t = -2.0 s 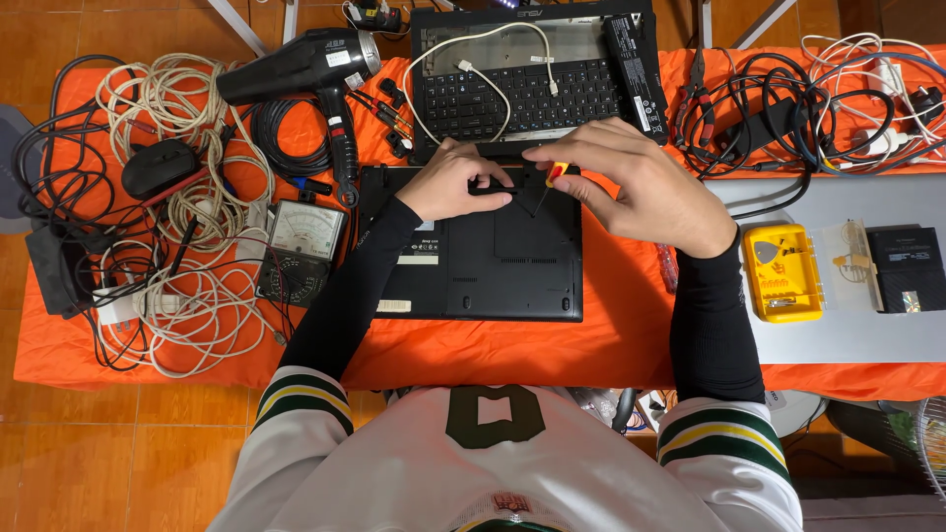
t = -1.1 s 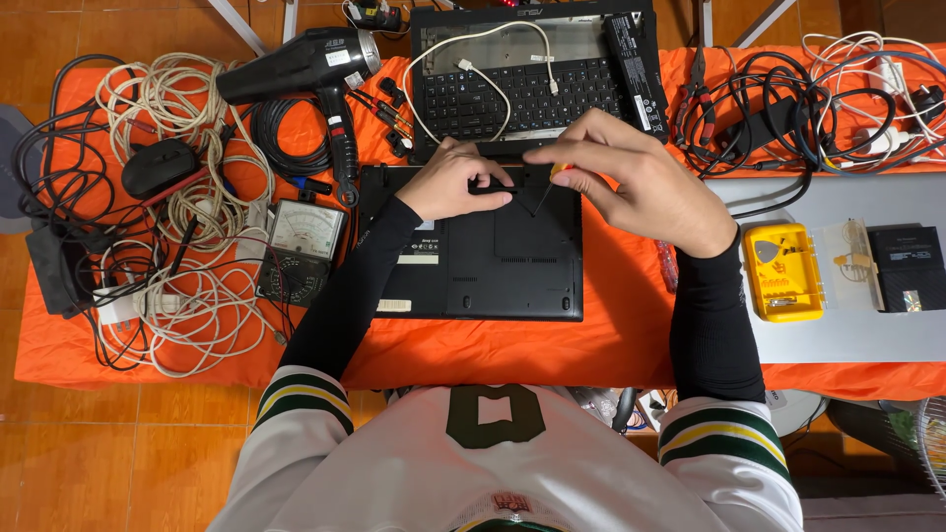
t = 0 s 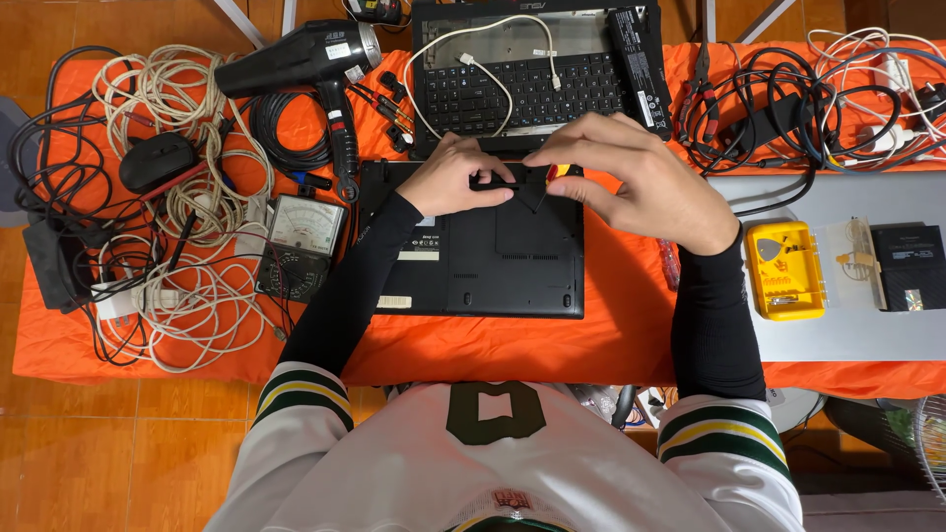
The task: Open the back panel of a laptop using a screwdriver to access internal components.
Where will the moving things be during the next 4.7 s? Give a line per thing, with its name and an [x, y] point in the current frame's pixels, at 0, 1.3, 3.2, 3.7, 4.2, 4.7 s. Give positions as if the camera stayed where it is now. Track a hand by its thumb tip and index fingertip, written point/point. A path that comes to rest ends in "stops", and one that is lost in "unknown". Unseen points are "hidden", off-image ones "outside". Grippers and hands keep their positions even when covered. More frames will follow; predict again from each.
red and yellow screwdriver: [553, 176] [558, 175] [837, 258] [840, 262] [864, 262] [943, 243]
left hand: [507, 199]/[508, 185] [505, 215]/[503, 202] [519, 212]/[518, 202] [515, 217]/[514, 208] [517, 218]/[515, 210] [495, 211]/[497, 197]
right hand: [552, 194]/[534, 161] [572, 179]/[572, 173] outside outside outside outside

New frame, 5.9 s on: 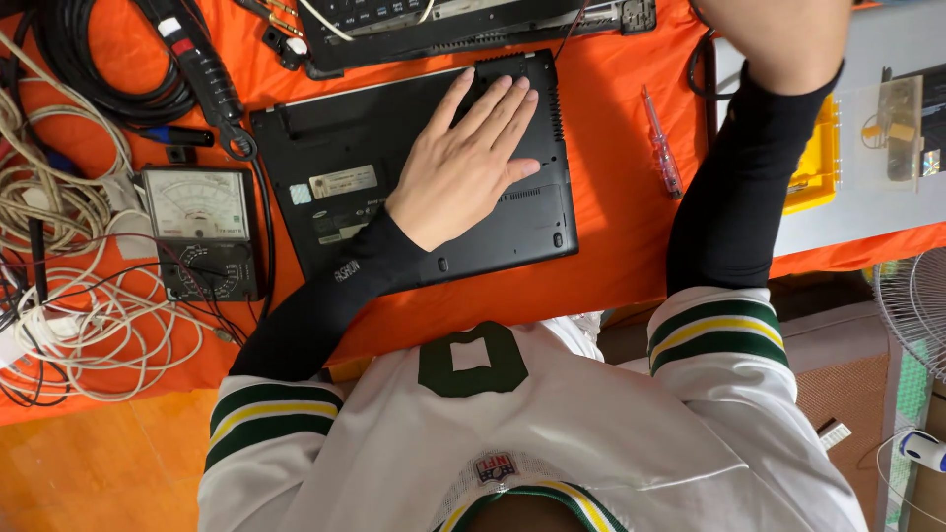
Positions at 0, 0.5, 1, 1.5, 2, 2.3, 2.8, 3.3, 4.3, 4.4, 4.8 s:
left hand: [537, 170]/[527, 94] [516, 151]/[512, 93] [506, 143]/[514, 93] [498, 137]/[516, 93] [486, 129]/[507, 86] [485, 125]/[506, 85] [488, 121]/[507, 80] [489, 119]/[508, 78] [485, 122]/[501, 80] stops

